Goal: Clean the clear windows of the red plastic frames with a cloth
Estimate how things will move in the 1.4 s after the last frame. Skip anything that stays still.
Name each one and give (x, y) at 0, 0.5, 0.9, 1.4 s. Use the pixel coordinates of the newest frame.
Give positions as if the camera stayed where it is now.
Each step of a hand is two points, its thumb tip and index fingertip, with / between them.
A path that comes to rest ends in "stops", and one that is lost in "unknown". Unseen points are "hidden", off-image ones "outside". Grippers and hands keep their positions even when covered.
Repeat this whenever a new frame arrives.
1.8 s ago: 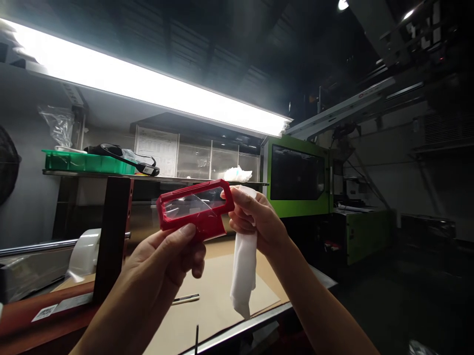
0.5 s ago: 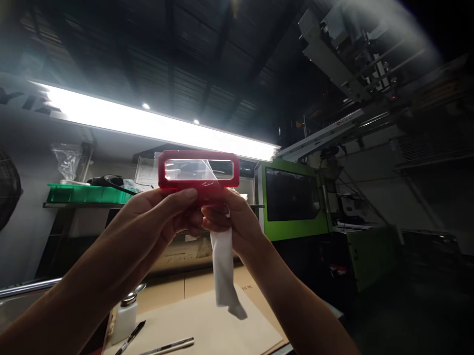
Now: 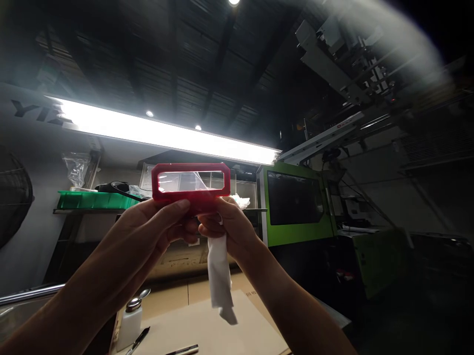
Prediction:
red plastic frame with clear window: (192, 187) (189, 192) (176, 198) (170, 220)
white cloth: (219, 266) (216, 264) (231, 256) (204, 247)
left hand: (197, 201)/(204, 203) (195, 208)/(197, 200) (181, 211)/(186, 215) (175, 234)/(178, 234)
right hand: (205, 199)/(219, 216) (202, 202)/(215, 220) (250, 192)/(251, 202) (205, 246)/(194, 210)

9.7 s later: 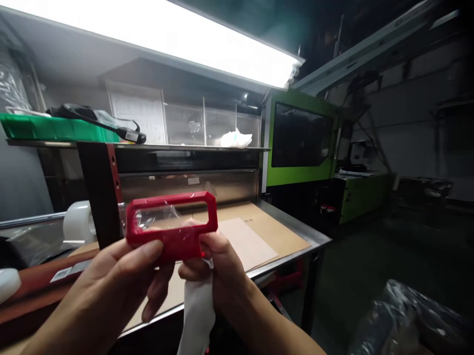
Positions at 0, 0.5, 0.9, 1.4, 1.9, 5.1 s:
red plastic frame with clear window: (172, 225) (155, 84) (130, 29) (125, 17) (120, 28) (130, 189)
white cloth: (198, 311) (184, 232) (171, 217) (180, 213) (176, 215) (225, 352)
left hand: (169, 235)/(157, 258) (154, 96)/(156, 142) unknown
right hand: (190, 236)/(202, 248) (181, 138)/(201, 156) (172, 108)/(192, 124) (162, 99)/(182, 124) (154, 102)/(184, 126) (227, 311)/(226, 330)

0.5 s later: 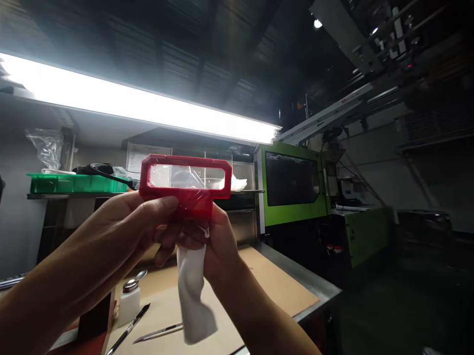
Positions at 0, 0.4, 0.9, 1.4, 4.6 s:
red plastic frame with clear window: (185, 184) (179, 166) (179, 165) (174, 167) (153, 247)
white cloth: (193, 284) (186, 271) (193, 268) (189, 270) outside
left hand: (188, 200)/(184, 221) (178, 183)/(175, 199) (182, 185)/(179, 187) (178, 179)/(178, 171) (152, 268)/(155, 257)
right hand: (194, 206)/(208, 221) (191, 190)/(204, 204) (188, 191)/(198, 203) (183, 192)/(198, 203) outside

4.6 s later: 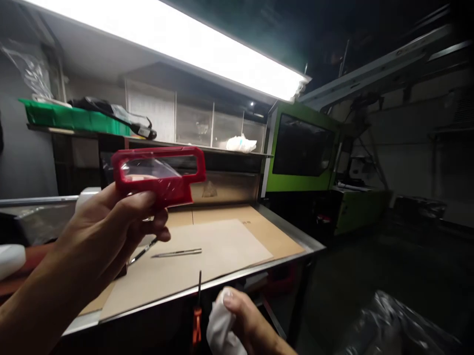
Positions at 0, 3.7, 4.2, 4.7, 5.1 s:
red plastic frame with clear window: (159, 175) hidden hidden (77, 206) (144, 133)
white cloth: (221, 330) (169, 236) (169, 235) (175, 217) (217, 190)
right hand: (225, 295)/(222, 314) (150, 224)/(147, 228) (151, 223)/(147, 228) (166, 191)/(158, 186) (208, 143)/(191, 130)

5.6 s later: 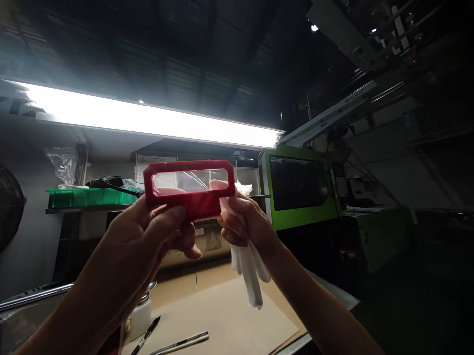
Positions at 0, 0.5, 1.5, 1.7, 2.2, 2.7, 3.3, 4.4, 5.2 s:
red plastic frame with clear window: (190, 188) (195, 191) (192, 193) (192, 194) (186, 194) (182, 196) (177, 194) (182, 207) (191, 218)
white cloth: (247, 256) (245, 258) (241, 252) (242, 254) (235, 256) (226, 262) (256, 231) (249, 264) (246, 274)
left hand: (193, 204)/(194, 201) (197, 206)/(200, 198) (195, 209)/(196, 202) (192, 212)/(195, 204) (188, 211)/(189, 208) (185, 212)/(187, 209) (177, 213)/(176, 193) (169, 224)/(172, 215) (178, 228)/(188, 216)
right hand: (227, 198)/(206, 185) (230, 197)/(223, 207) (225, 200)/(211, 199) (225, 199)/(210, 199) (228, 199)/(220, 200) (228, 198)/(220, 193) (250, 219)/(238, 215) (247, 203)/(237, 206) (255, 219)/(251, 232)

